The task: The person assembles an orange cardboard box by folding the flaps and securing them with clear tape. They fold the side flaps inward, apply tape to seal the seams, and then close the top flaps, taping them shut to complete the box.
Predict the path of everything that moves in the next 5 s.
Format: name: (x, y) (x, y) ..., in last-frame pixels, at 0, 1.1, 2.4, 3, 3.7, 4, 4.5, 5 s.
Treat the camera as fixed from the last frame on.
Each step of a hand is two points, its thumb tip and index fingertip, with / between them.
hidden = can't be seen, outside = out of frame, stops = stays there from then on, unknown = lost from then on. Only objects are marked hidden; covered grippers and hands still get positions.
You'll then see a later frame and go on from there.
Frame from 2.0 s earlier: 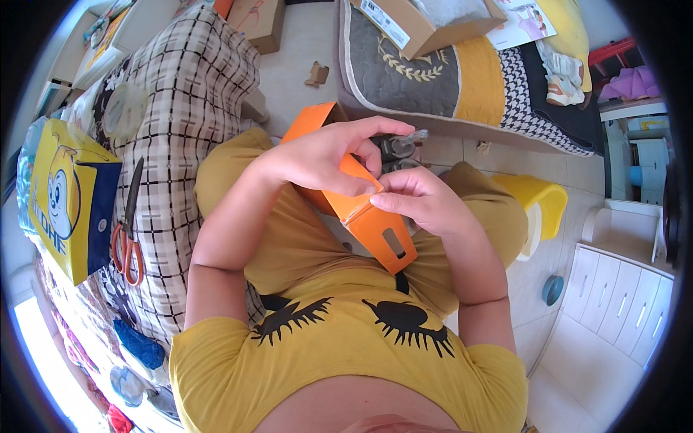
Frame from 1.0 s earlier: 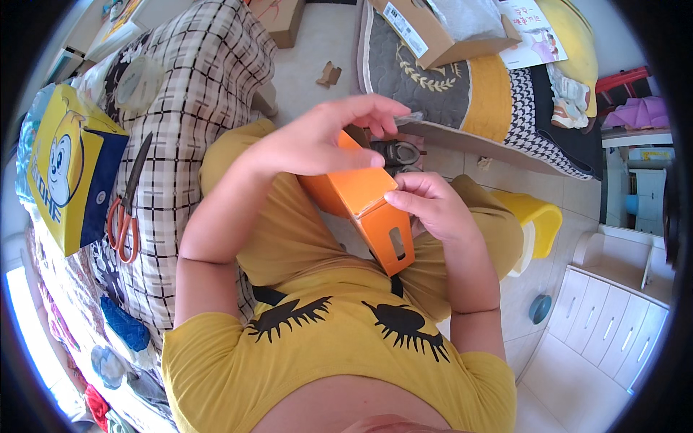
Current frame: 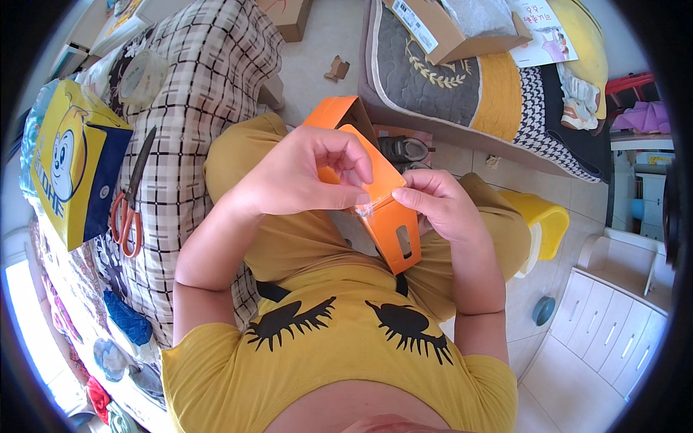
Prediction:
piece of clear tape: (363, 207) (375, 196) (377, 200) stops
left hand: (359, 200)/(361, 183) (382, 181)/(412, 173) (384, 190)/(407, 176) (382, 189)/(407, 176) (384, 192)/(408, 178) (383, 192)/(404, 179) (377, 191)/(392, 190) (372, 196)/(385, 193)

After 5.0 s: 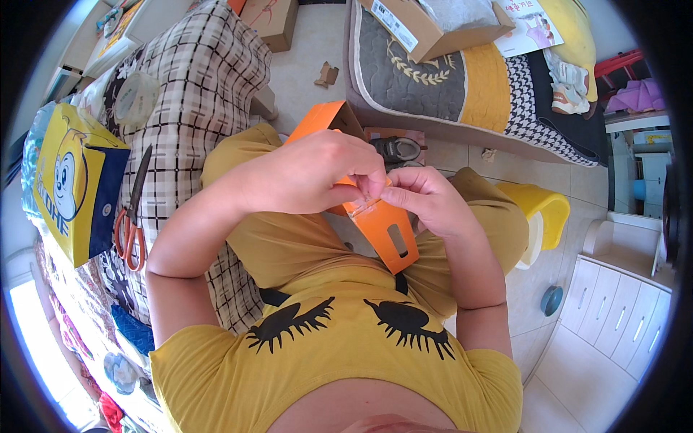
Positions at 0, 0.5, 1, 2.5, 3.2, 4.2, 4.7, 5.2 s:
piece of clear tape: (366, 202) (363, 198) (363, 197) (361, 197) (360, 197) (360, 170) (339, 158) (350, 166)
left hand: (359, 198)/(371, 194) (359, 194)/(370, 190) (355, 189)/(369, 184) (367, 193)/(387, 165) (364, 191)/(382, 174) (362, 164)/(361, 160) (326, 154)/(329, 148) (341, 166)/(347, 141)

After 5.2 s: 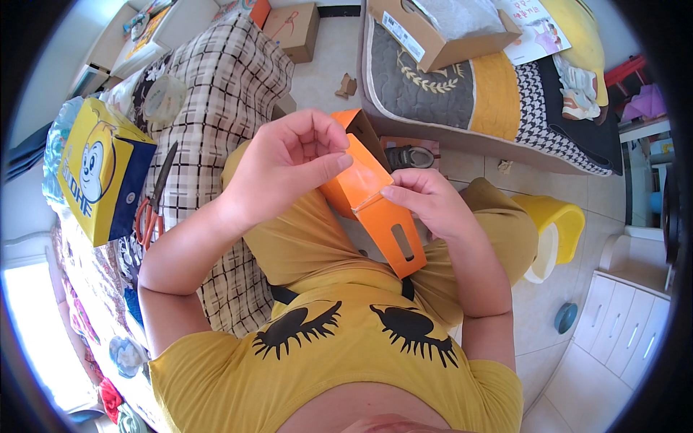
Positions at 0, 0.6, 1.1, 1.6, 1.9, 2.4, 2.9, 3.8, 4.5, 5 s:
piece of clear tape: (351, 162) (363, 175) (361, 178) (368, 187) (372, 188) (373, 191) (373, 191) (370, 197) stops
left hand: (343, 162)/(349, 140) (350, 170)/(347, 162) (351, 175)/(346, 168) (359, 185)/(357, 174) (364, 190)/(364, 181) (371, 188)/(363, 187) (374, 187)/(365, 187) (372, 193)/(362, 190) (373, 189)/(359, 190) (375, 188)/(362, 190)

